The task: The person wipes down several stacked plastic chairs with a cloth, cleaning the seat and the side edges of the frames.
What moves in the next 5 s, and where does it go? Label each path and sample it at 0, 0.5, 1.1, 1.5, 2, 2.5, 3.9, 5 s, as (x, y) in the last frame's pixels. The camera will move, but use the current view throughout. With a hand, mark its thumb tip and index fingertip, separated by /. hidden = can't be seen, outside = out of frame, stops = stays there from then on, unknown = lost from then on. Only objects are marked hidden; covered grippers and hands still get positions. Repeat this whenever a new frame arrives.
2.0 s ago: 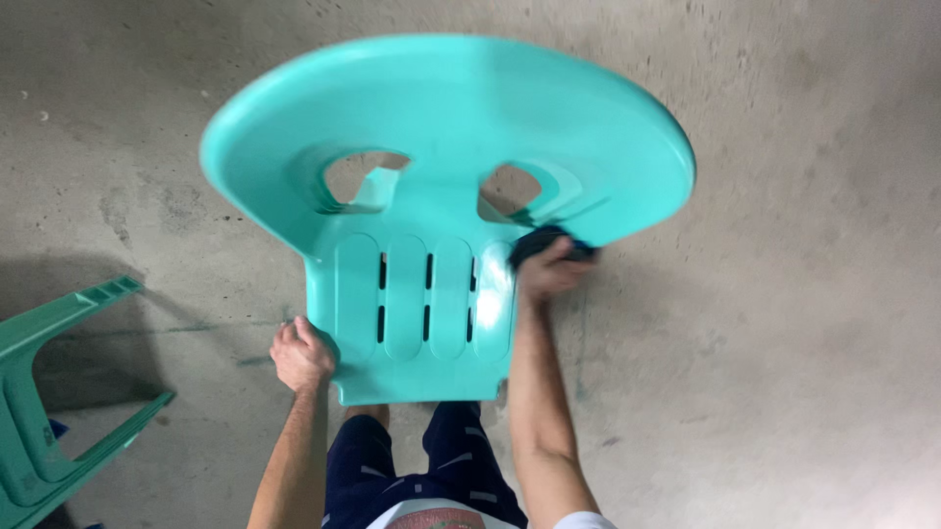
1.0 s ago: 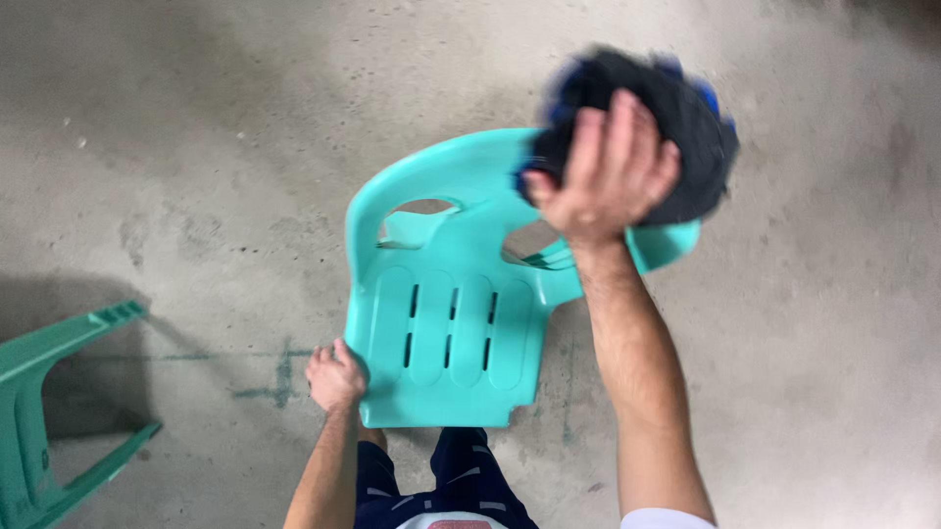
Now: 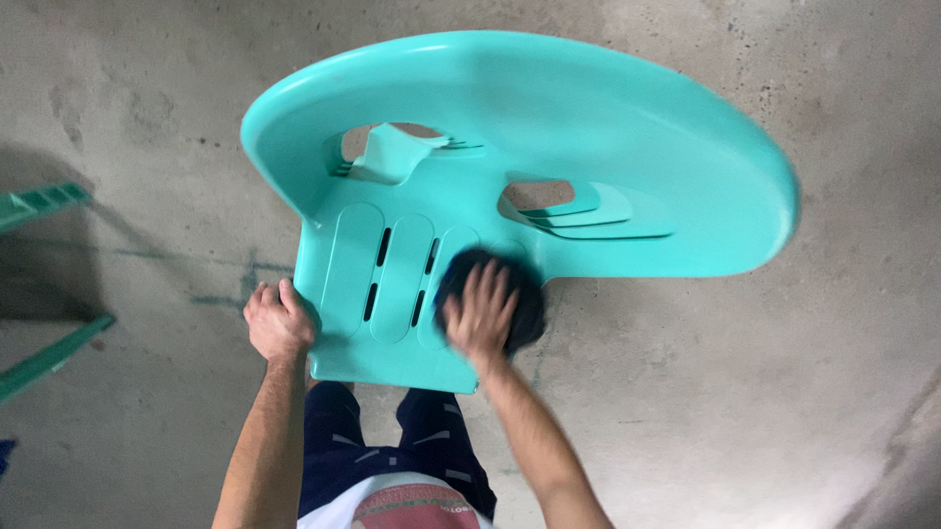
dark cloth with blue trim: (491, 300) (512, 236) (439, 230) (359, 307) (357, 287) (449, 349) (414, 29) (504, 291)
left hand: (286, 285)/(280, 289) (278, 287)/(276, 285) (282, 292)/(278, 290) (280, 292)/(279, 289) (266, 297)/(271, 282) (269, 294)/(278, 279) (296, 267)/(284, 268) (285, 273)/(277, 276)
right hand: (447, 299)/(476, 267) (475, 207)/(510, 208) (398, 204)/(454, 183) (325, 301)/(351, 262) (326, 269)/(363, 240) (407, 380)/(413, 333) (304, 85)/outside (496, 276)/(542, 270)

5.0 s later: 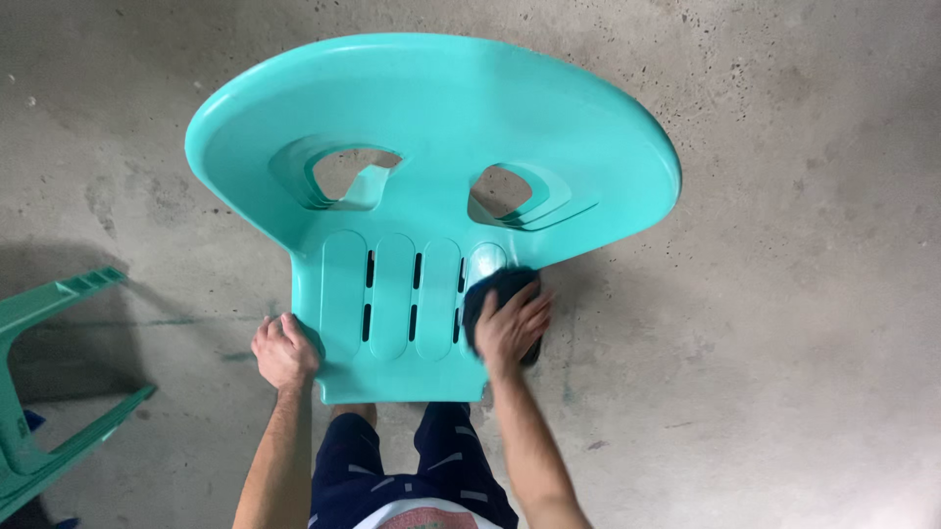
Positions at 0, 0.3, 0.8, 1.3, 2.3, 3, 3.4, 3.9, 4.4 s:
dark cloth with blue trim: (501, 310) (472, 313) (438, 317) (366, 307) (349, 375) (447, 378) (419, 321) (373, 345) (356, 366)
left hand: (290, 317)/(284, 321) (283, 321)/(282, 322) (284, 328)/(280, 328) (279, 341)/(274, 327) (252, 352)/(293, 330) (283, 344)/(286, 336) (276, 348)/(278, 338) (303, 419)/(285, 394) (371, 384)/(348, 366)
right hand: (491, 296)/(535, 285) (434, 309)/(464, 277) (401, 308)/(435, 276) (336, 300)/(369, 266) (310, 398)/(328, 347) (411, 418)/(412, 371) (377, 331)/(397, 288) (345, 332)/(374, 297) (408, 290)/(432, 262)

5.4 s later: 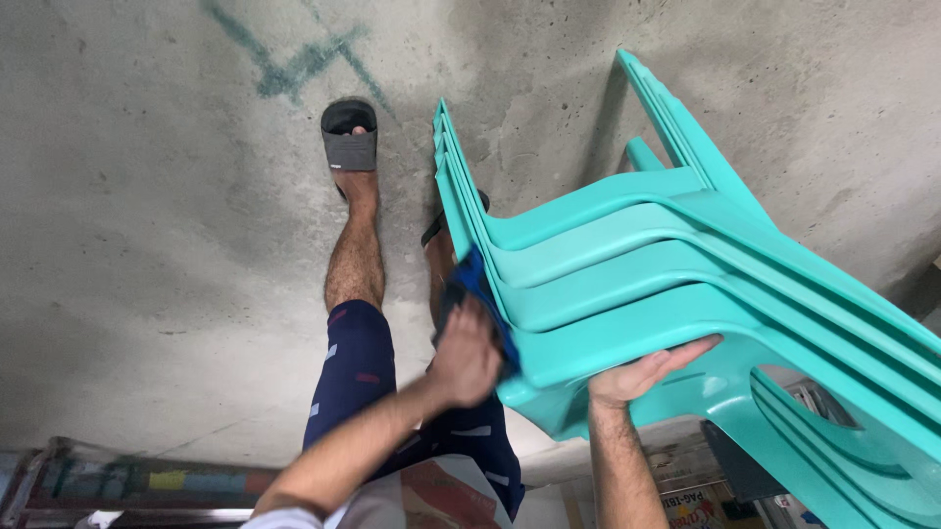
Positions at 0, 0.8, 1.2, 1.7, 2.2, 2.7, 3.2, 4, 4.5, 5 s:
dark cloth with blue trim: (475, 316) (550, 289) (514, 290) (474, 265) (542, 319) (681, 271) (669, 299) (520, 372) (456, 364) (413, 307)
left hand: (493, 350)/(481, 307) (590, 336)/(571, 260) (553, 337)/(537, 263) (495, 284)/(473, 249) (556, 375)/(559, 347) (482, 407)/(516, 401) (517, 384)/(555, 379) (632, 388)/(649, 386) (617, 353)/(668, 326) (639, 408)/(647, 368)
right hand: (662, 345)/(719, 323) (637, 368)/(681, 334) (630, 357)/(678, 327) (638, 329)/(686, 302) (603, 339)/(616, 311) (703, 219)/(731, 242) (676, 261)/(704, 270) (533, 348)/(539, 341) (475, 362)/(460, 327) (437, 297)/(423, 265)

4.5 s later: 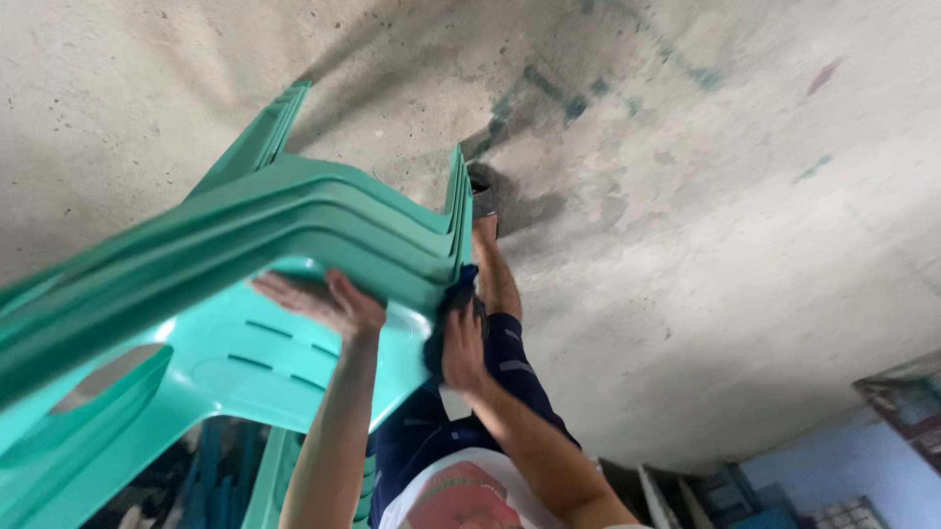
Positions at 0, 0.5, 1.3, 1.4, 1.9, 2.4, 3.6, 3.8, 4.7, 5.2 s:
dark cloth with blue trim: (456, 323) (476, 290) (411, 259) (360, 240) (383, 230) (467, 196) (299, 302) (287, 186) (212, 181) (1, 223)
left hand: (337, 273)/(265, 267) (336, 307)/(300, 288) (337, 304)/(279, 280) (342, 307)/(288, 280) (370, 314)/(323, 299) (335, 311)/(306, 287) (265, 358)/(258, 336) (254, 337)/(248, 316) (241, 326)/(234, 324) (236, 319)/(225, 317)
right hand: (447, 315)/(461, 287) (477, 268)/(472, 253) (383, 289)/(368, 243) (335, 264)/(314, 221) (341, 250)/(344, 206) (457, 188)/(469, 183) (289, 361)/(275, 313) (270, 229)/(242, 163) (194, 216)/(176, 148) (47, 244)/outside

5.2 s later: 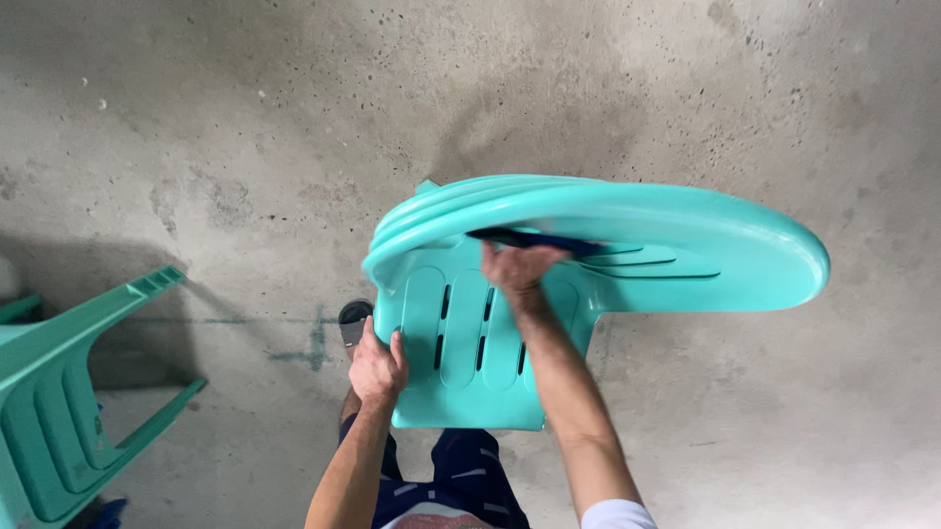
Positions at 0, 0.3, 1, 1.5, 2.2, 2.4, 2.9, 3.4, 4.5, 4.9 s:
dark cloth with blue trim: (532, 242) (487, 168) (578, 292) (542, 322) (511, 295) (449, 382) (438, 366) (431, 372) (530, 337) (610, 282)
left hand: (397, 333)/(367, 317) (400, 329)/(369, 315) (392, 327)/(367, 312) (395, 336)/(368, 322) (396, 340)/(368, 322) (393, 340)/(366, 322) (356, 341)/(391, 335) (341, 343)/(381, 330) (417, 361)/(363, 331) (429, 379)/(355, 333)
right hand: (487, 243)/(529, 219) (390, 254)/(425, 169) (584, 277)/(632, 287) (506, 321)/(539, 293) (474, 294)/(519, 276) (425, 362)/(464, 339) (417, 344)/(460, 325) (400, 364)/(438, 331) (490, 324)/(531, 308) (615, 269)/(643, 271)

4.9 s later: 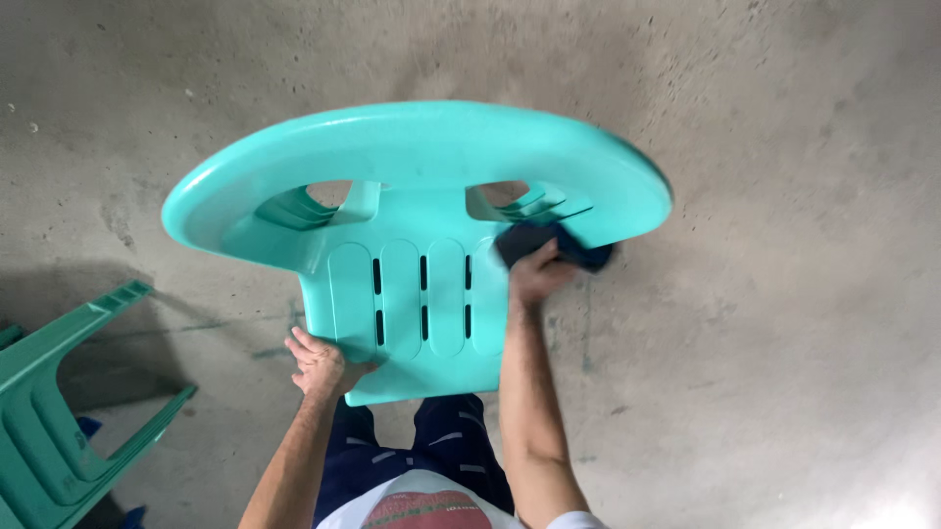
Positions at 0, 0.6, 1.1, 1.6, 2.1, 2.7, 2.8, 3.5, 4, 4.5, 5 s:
dark cloth with blue trim: (550, 247) (200, 136) (598, 187) (504, 321) (499, 286) (451, 351) (449, 317) (423, 252) (406, 276) (479, 279) (493, 307)
left hand: (379, 366)/(294, 327) (382, 353)/(300, 310) (371, 351)/(292, 314) (377, 369)/(295, 330) (378, 373)/(295, 331) (380, 370)/(291, 335) (379, 370)/(293, 335) (333, 362)/(338, 341) (318, 360)/(354, 344) (307, 363)/(344, 343) (309, 381)/(327, 360)
right hand: (553, 233)/(584, 231) (188, 222)/(114, 154) (574, 191)/(639, 176) (481, 329)/(522, 307) (461, 292)/(495, 257) (414, 353)/(448, 316) (413, 322)/(445, 285) (382, 240)/(430, 220) (373, 256)/(419, 241) (436, 291)/(464, 254) (470, 344)/(467, 298)

